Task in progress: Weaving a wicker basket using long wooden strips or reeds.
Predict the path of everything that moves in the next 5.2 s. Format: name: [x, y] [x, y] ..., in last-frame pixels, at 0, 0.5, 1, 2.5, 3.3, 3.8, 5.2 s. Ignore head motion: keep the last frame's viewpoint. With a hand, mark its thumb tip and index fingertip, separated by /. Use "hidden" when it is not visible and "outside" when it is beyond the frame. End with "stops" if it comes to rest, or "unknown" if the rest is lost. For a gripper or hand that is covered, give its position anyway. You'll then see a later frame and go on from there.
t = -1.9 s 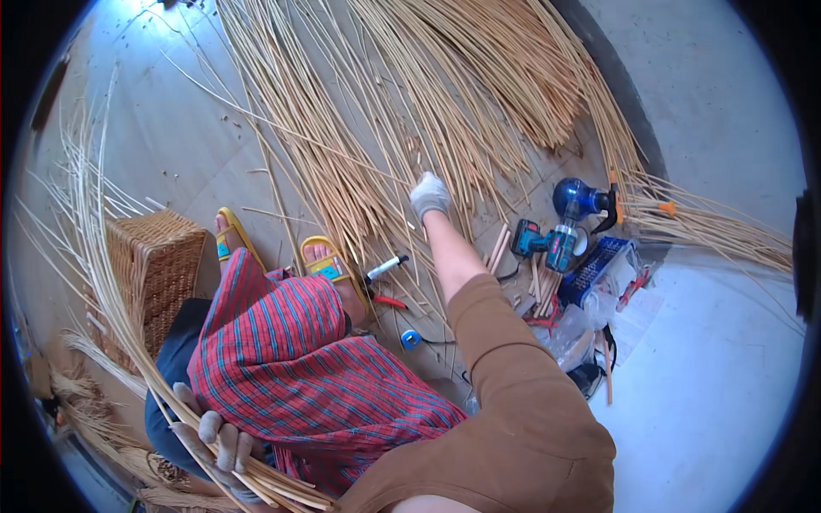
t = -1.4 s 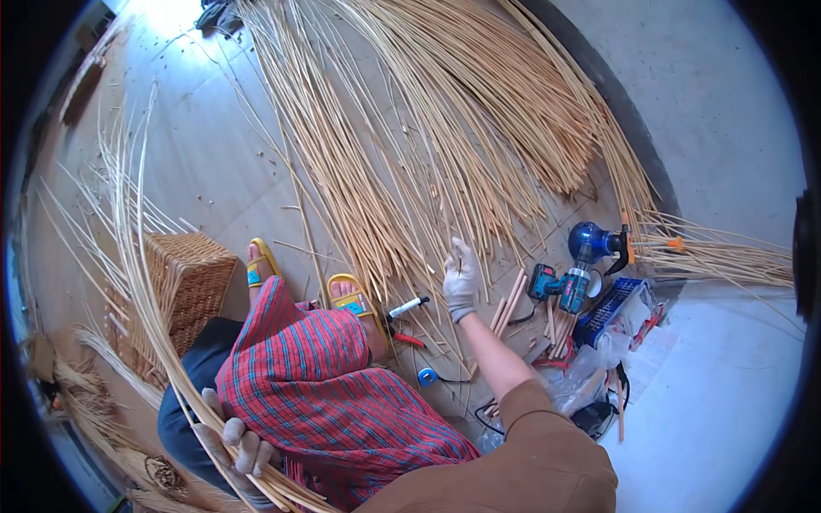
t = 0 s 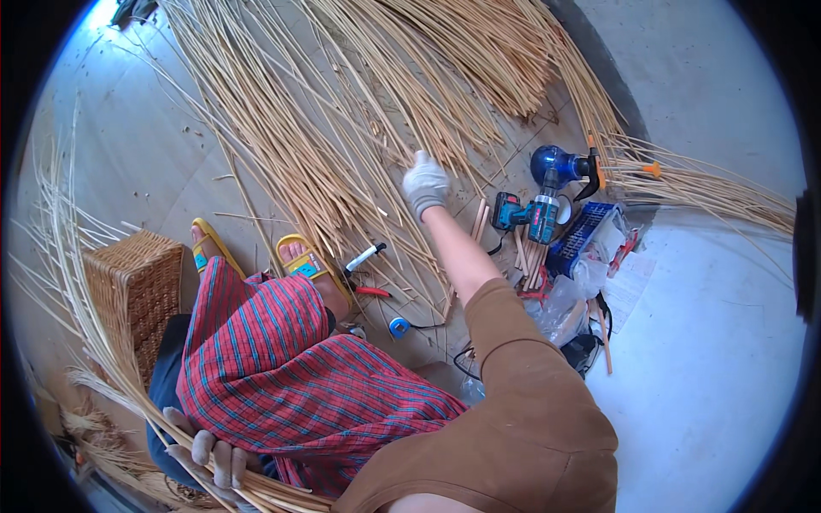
bundle of long reeds: [118, 374] [118, 377] [136, 398] [167, 354] [234, 303] [222, 284] [321, 337]
small handful of reeds: hidden [399, 77] [390, 82] [488, 65] hidden [186, 359] hidden
left hand: [172, 448]/[170, 407] [172, 450]/[172, 408] [184, 458]/[181, 418] [173, 423]/[177, 392] [229, 394]/[235, 379] [237, 362]/[227, 345] outside/[289, 510]
right hand: [416, 167]/[419, 161] [440, 148]/[441, 142] [431, 152]/[434, 145] [600, 215]/[601, 201] [520, 501]/[481, 474] [270, 412]/[264, 394] [318, 497]/[322, 485]

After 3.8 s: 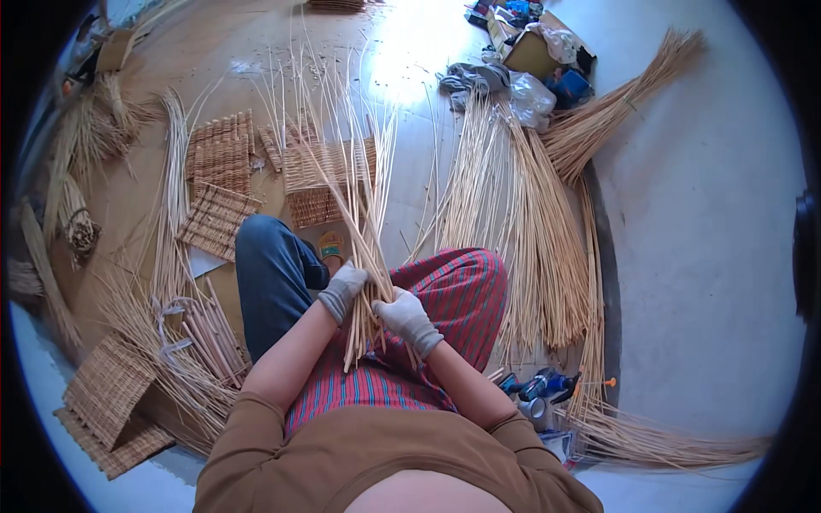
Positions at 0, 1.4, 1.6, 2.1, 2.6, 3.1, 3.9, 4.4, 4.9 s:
bundle of long reeds: [366, 250] [380, 332] [413, 321] [355, 341] stops
unfinished wicker basket: [326, 182] [326, 182] [326, 182] [321, 178] [313, 198] [310, 200] [297, 238] stops
single long reed: hidden hidden hidden hidden hidden hidden hidden [363, 249] [431, 207]
left hand: [371, 269]/[377, 259] [228, 385]/[234, 352] [281, 317]/[282, 293] [196, 267]/[186, 253] [221, 259]/[206, 242] [245, 246]/[215, 226] [243, 286]/[222, 270] [261, 300]/[259, 287] [308, 250]/[288, 216]
right hand: [373, 297]/[374, 291] [285, 374]/[291, 375] [297, 380]/[301, 378] [323, 175]/[326, 161] [331, 192]/[339, 170] [340, 220]/[351, 193] [336, 276]/[332, 248] [378, 249]/[380, 245] [464, 192]/[462, 189]

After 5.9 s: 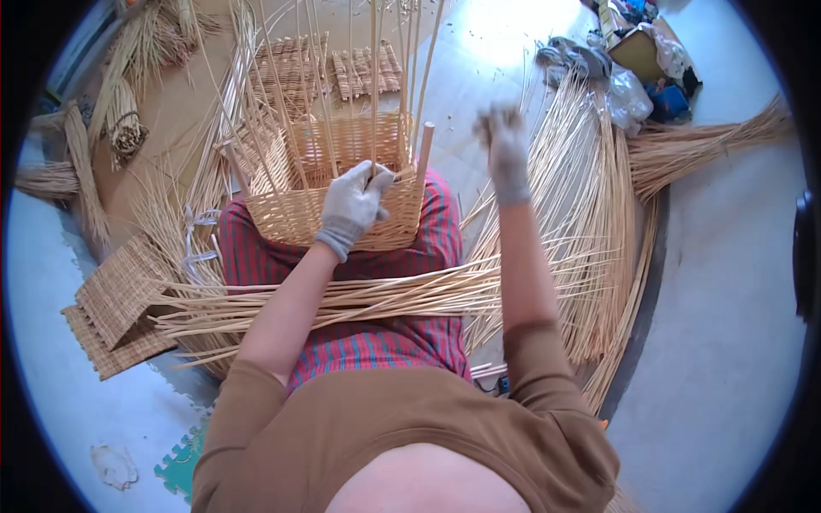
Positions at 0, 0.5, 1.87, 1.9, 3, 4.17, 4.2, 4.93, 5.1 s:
single long reed: [449, 147] [550, 153] [380, 179] [380, 179] hidden hidden hidden hidden hidden
single long reed: hidden hidden hidden hidden [491, 207] [478, 188] [478, 188] [447, 187] [447, 187]
single long reed: hidden hidden hidden hidden hidden hidden hidden [390, 185] [448, 185]
left hand: [388, 176]/[389, 181] [432, 190]/[416, 178] [325, 289]/[321, 280] [321, 285]/[317, 277] [318, 195]/[309, 163] [346, 231]/[341, 196] [338, 251]/[334, 225] [286, 225]/[287, 221] [297, 206]/[292, 193]
right hand: [488, 104]/[486, 104] [541, 160]/[517, 153] [423, 161]/[434, 151] [421, 174]/[431, 162] [474, 199]/[481, 198] [392, 160]/[400, 166] [392, 164]/[401, 168] [491, 180]/[489, 169] [456, 187]/[455, 180]

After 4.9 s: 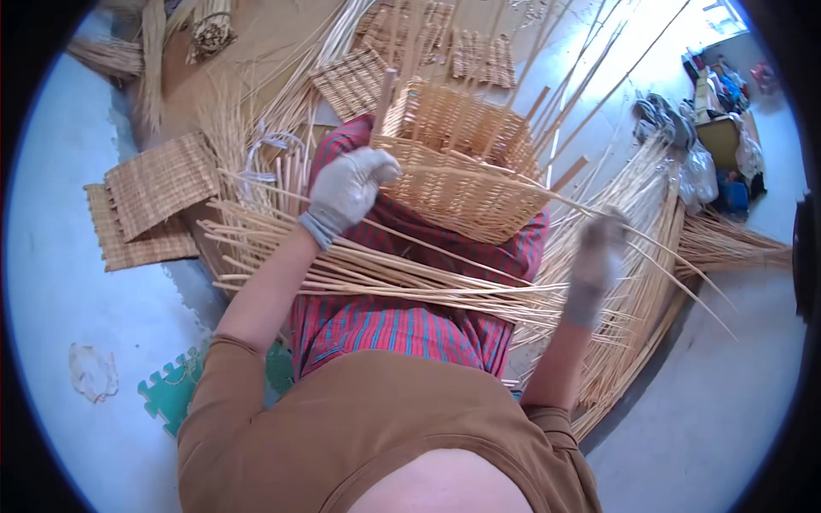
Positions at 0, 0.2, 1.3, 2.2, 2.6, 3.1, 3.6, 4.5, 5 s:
bundle of long reeds: [410, 282] [410, 282] [410, 282] [390, 288] [413, 293] stops
single long reed: [520, 183] [569, 206] [387, 190] [413, 210] [539, 214] [563, 265] [600, 257] [553, 280] [576, 213]
left hand: [400, 179]/[401, 175] [417, 165]/[416, 149] [308, 186]/[315, 179] [299, 222]/[296, 214] [403, 228]/[399, 234] [395, 224]/[415, 214] [481, 263]/[497, 256] [472, 287]/[478, 285] [413, 162]/[409, 122]
right hand: [603, 216]/[602, 206] [571, 209]/[571, 202] [450, 252]/[447, 243] [418, 296]/[412, 288] [431, 265]/[424, 250] [478, 268]/[484, 260] [515, 252]/[500, 243] [542, 276]/[544, 256] [570, 216]/[572, 217]

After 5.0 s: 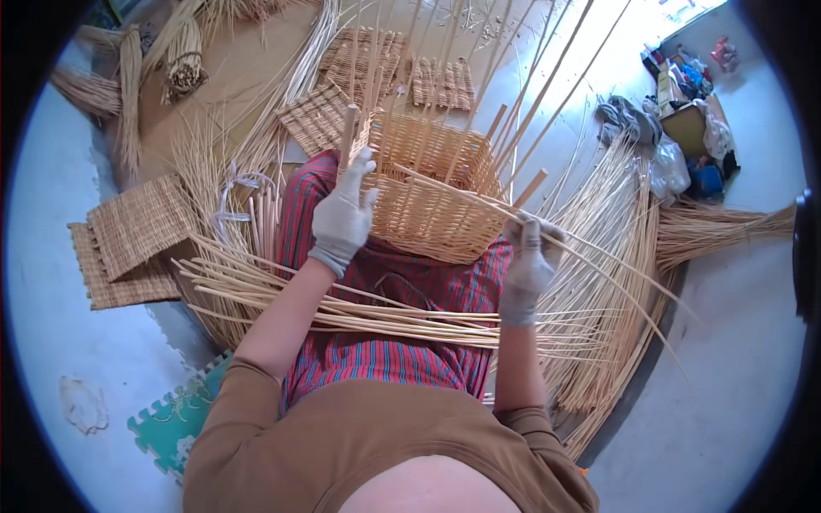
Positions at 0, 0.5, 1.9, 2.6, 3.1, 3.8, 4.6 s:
unfinished wicker basket: [430, 190] [422, 187] [424, 183] [411, 177] [428, 190] [441, 192] [428, 190]
single long reed: [539, 221] [547, 224] [554, 153] [436, 190] [476, 175] [456, 182] [390, 181]
left hand: [375, 190]/[367, 152] [423, 176]/[419, 161] [487, 189]/[475, 198] [480, 207]/[511, 170] [466, 120]/[466, 131] [475, 113]/[464, 78] [374, 151]/[367, 152]
right hand: [533, 224]/[535, 225] [498, 204]/[500, 207] [583, 121]/[594, 104] [468, 231]/[473, 201] [501, 185]/[521, 188] [516, 189]/[526, 197] [507, 176]/[528, 184]

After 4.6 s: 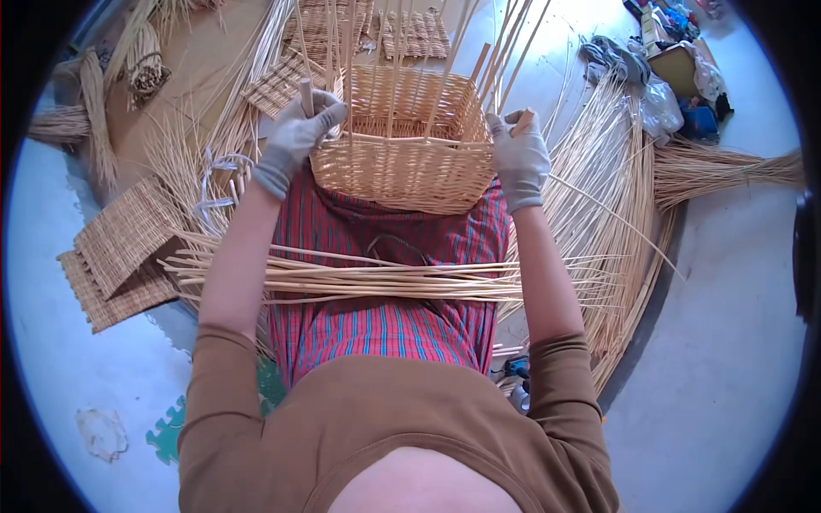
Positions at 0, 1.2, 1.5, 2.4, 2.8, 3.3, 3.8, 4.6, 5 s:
unfinished wicker basket: [408, 141] [393, 141] [404, 136] [406, 138] [401, 138] [418, 138] [410, 135] [431, 136] [420, 165]
single long reed: hidden [468, 171] [512, 158] [549, 153] [461, 116] [573, 175] [488, 118] [576, 166] hidden
left hand: [344, 107]/[337, 110] [304, 169]/[309, 159] [322, 145]/[315, 116] [375, 146]/[369, 142] [374, 131]/[371, 139] [373, 103]/[362, 99] [434, 125]/[424, 140] [368, 140]/[338, 98] [335, 140]/[323, 112]
right hand: [492, 117]/[515, 123] [474, 174]/[474, 165] [501, 171]/[502, 171] [467, 134]/[476, 124] [459, 94]/[479, 68] [521, 151]/[525, 149] [525, 94]/[541, 67] [497, 176]/[498, 170] [450, 161]/[465, 131]

